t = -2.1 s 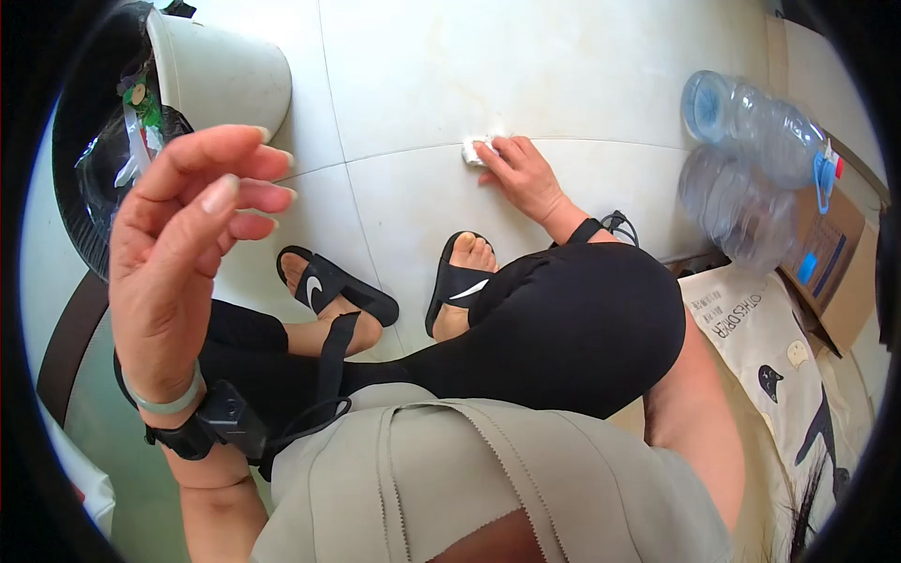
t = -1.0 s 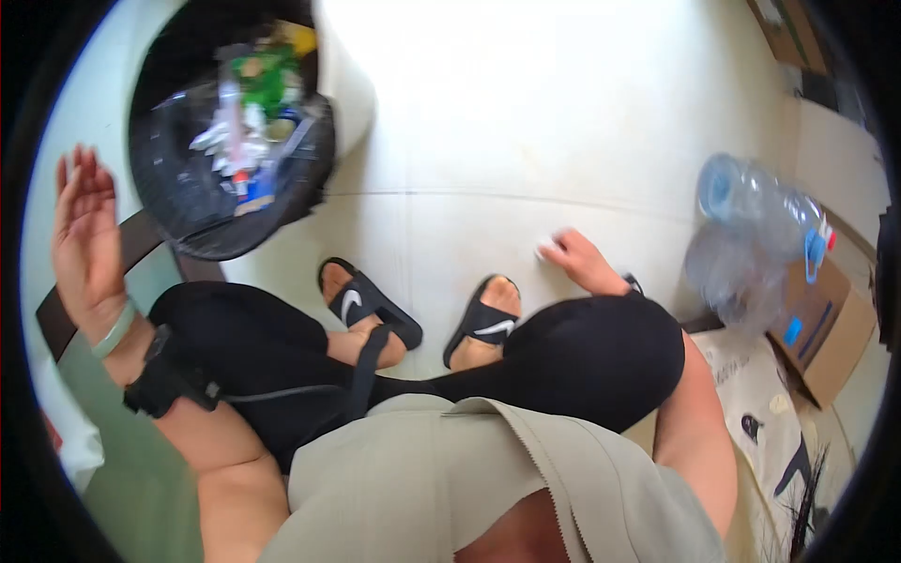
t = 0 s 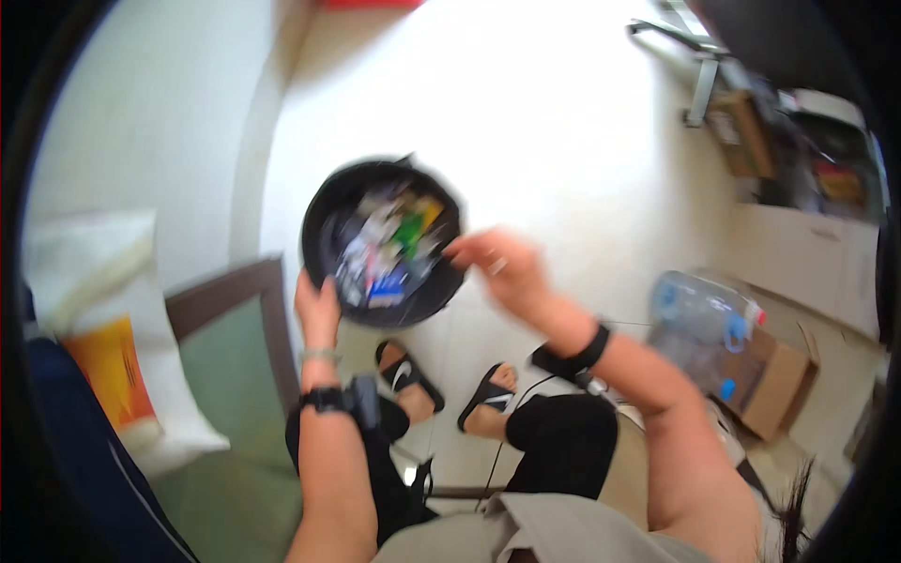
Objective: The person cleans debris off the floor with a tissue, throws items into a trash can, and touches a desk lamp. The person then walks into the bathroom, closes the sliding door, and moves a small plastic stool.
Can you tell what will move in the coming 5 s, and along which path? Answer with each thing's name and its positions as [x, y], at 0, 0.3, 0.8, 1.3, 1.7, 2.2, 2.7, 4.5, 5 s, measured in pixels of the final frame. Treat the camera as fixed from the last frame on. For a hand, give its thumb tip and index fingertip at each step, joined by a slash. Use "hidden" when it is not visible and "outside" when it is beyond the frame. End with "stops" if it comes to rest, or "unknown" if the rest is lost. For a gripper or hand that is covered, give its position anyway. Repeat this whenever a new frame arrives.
white trash can with black liner: [384, 242] [389, 288] [345, 387] [324, 390] [334, 368] [318, 389] [315, 382] [491, 282] [487, 298]
left hand: [329, 274]/[318, 261] [348, 363]/[333, 339] [314, 481]/[292, 452] [327, 466]/[318, 455] [368, 428]/[359, 430] [364, 417]/[364, 427] [364, 422]/[363, 423] [376, 536]/[378, 536] [387, 538]/[386, 536]
right hand: [467, 258]/[458, 246] [569, 387]/[560, 347] [653, 483]/[650, 436] [681, 298]/[673, 294] [467, 88]/[459, 90] [316, 160]/[318, 162] [277, 280]/[295, 272] [494, 300]/[490, 297] [461, 328]/[461, 335]

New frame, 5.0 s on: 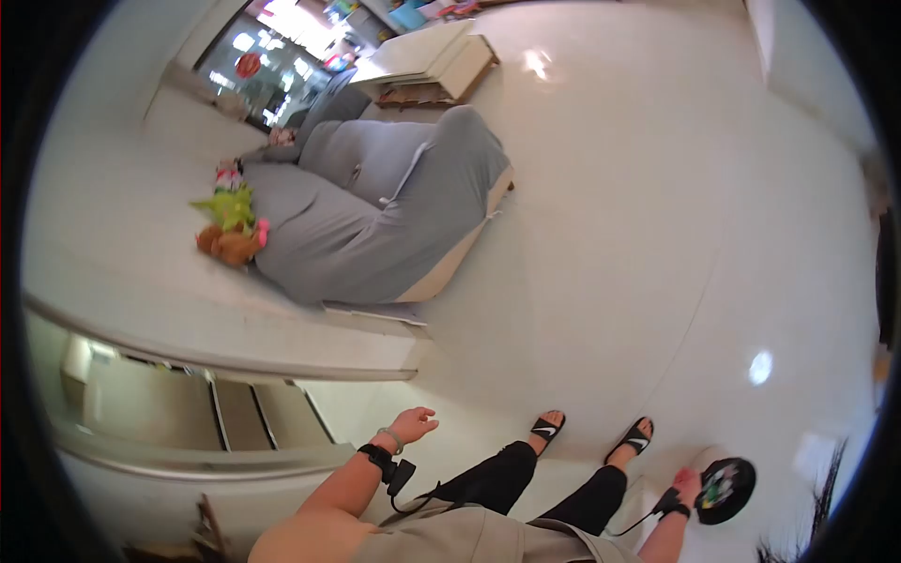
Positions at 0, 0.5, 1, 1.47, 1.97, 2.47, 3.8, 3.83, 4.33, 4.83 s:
left hand: [436, 419]/[431, 409] [346, 453]/[343, 445] [282, 493]/[278, 492] [223, 506]/[220, 512] [175, 506]/[178, 518] [154, 496]/[156, 502] [204, 402]/[207, 393] [209, 396]/[214, 388] unknown
right hand: [698, 464]/[687, 463] [587, 454]/[593, 436] [455, 415]/[456, 399] [325, 421]/[329, 412] [294, 395]/[297, 391] [277, 411]/[279, 404] [325, 451]/[334, 444] [328, 456]/[337, 450] unknown

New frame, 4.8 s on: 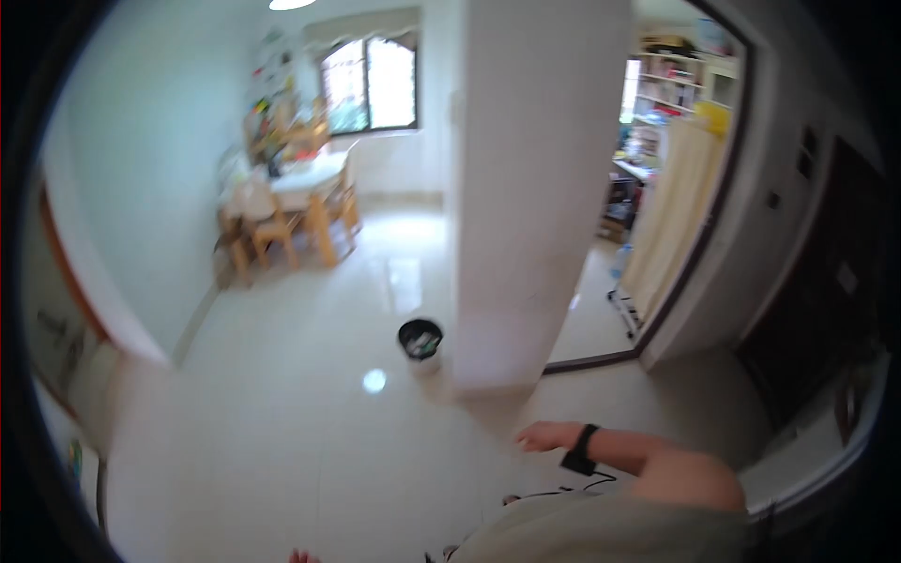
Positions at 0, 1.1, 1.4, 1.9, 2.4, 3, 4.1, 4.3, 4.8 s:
left hand: [311, 553]/[294, 543] outside outside unknown
right hand: [530, 444]/[524, 438] [162, 435]/[156, 437] [119, 443]/[116, 449] unknown

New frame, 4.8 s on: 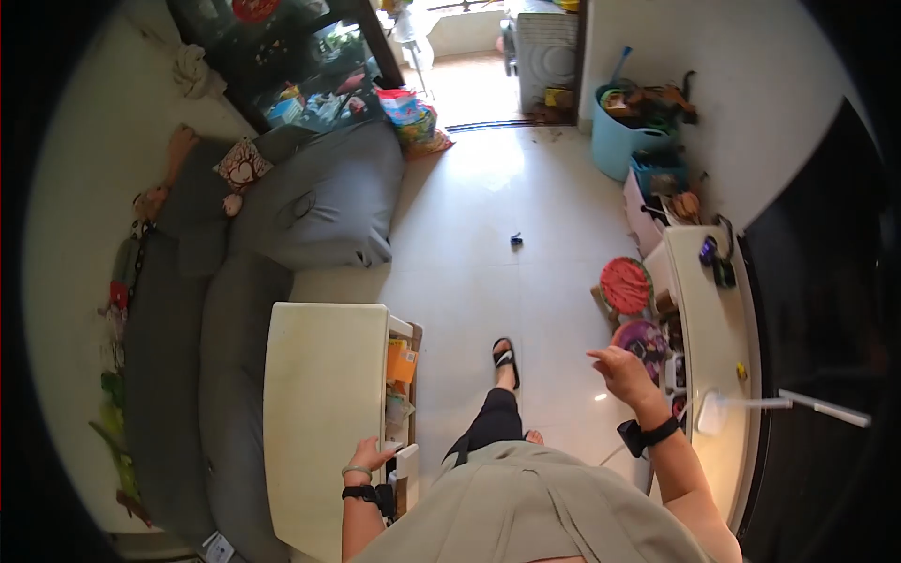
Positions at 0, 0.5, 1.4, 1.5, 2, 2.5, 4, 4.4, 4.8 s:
left hand: [394, 446]/[377, 433] [454, 217]/[446, 205] [419, 145]/[411, 151] [416, 120]/[408, 123] [444, 49]/[441, 51] [458, 15]/[456, 17] [462, 21]/[461, 23] [459, 24]/[457, 24] [462, 28]/[460, 29]
right hand: [597, 365]/[594, 353] [593, 221]/[593, 213] [548, 82]/[549, 83] [539, 80]/[540, 80] [499, 29]/[499, 30] outside outside/[480, 2] stops

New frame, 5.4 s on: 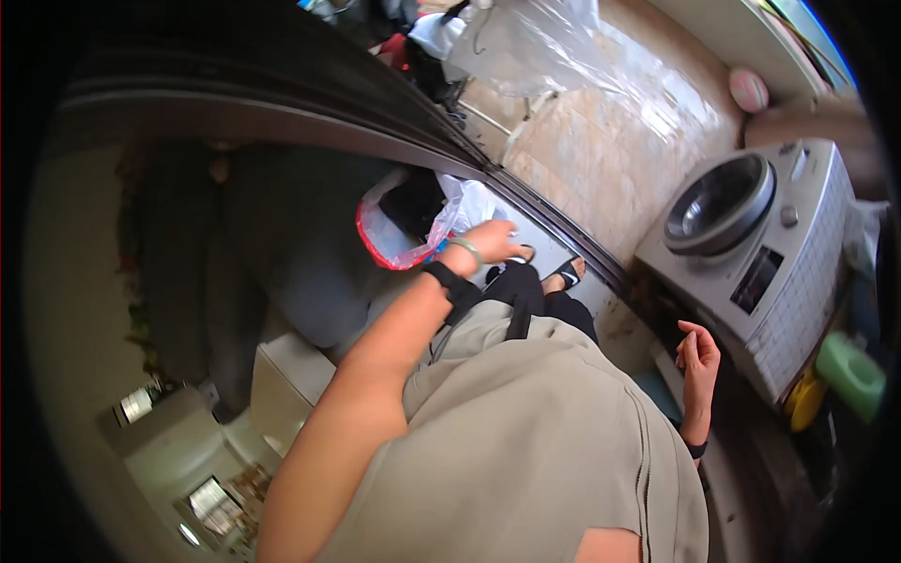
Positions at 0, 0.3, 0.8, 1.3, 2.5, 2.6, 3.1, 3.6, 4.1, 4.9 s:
white plastic bag with colorful print and red rim: [422, 218] [422, 218] [443, 219] [440, 225] [457, 237] [452, 230] [451, 226] [464, 254] hidden hidden
left hand: [515, 246]/[509, 228] [429, 197]/[414, 189] [452, 209]/[450, 195] [446, 242]/[444, 240] [449, 243]/[437, 233] [438, 232]/[430, 228] [428, 219]/[418, 215] [470, 221]/[467, 215] [478, 415]/[486, 412] [434, 521]/[435, 522]
right hand: [690, 327]/[680, 323] [618, 381]/[612, 374] [525, 422]/[524, 415] [507, 422]/[507, 414] [480, 440]/[483, 435] [484, 445]/[488, 440] [480, 449]/[484, 444] [411, 462]/[417, 460] [370, 484]/[375, 485] [336, 486]/[337, 483]

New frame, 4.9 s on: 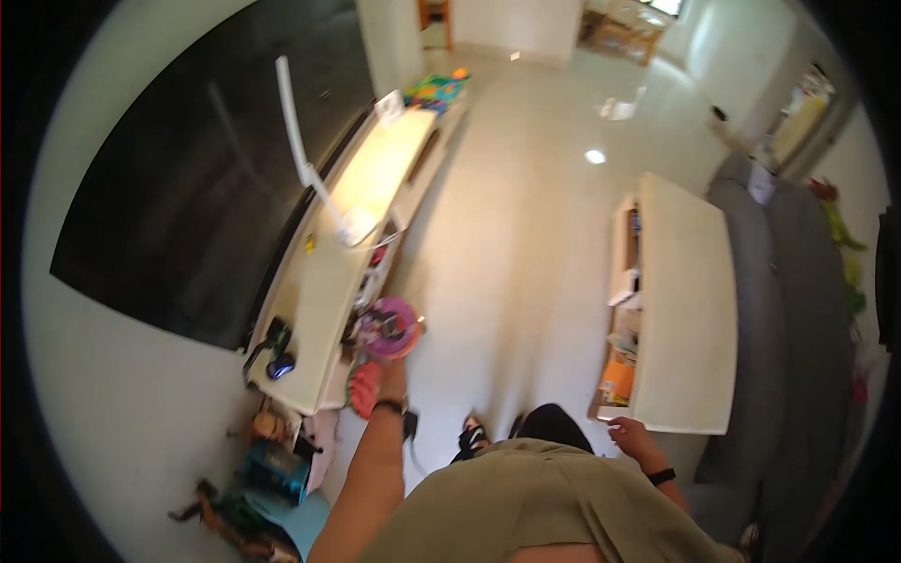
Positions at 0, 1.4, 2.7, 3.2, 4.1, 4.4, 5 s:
left hand: [399, 364]/[396, 354] [387, 223]/[367, 215] [383, 226]/[362, 212] [392, 228]/[368, 220] [382, 222]/[359, 212] [385, 231]/[363, 218] [383, 223]/[363, 212]
right hand: [610, 430]/[609, 423] [559, 313]/[560, 312] [581, 319]/[577, 314] [582, 307]/[581, 307] [575, 282]/[574, 282] [571, 272]/[569, 273] [566, 276]/[565, 277]

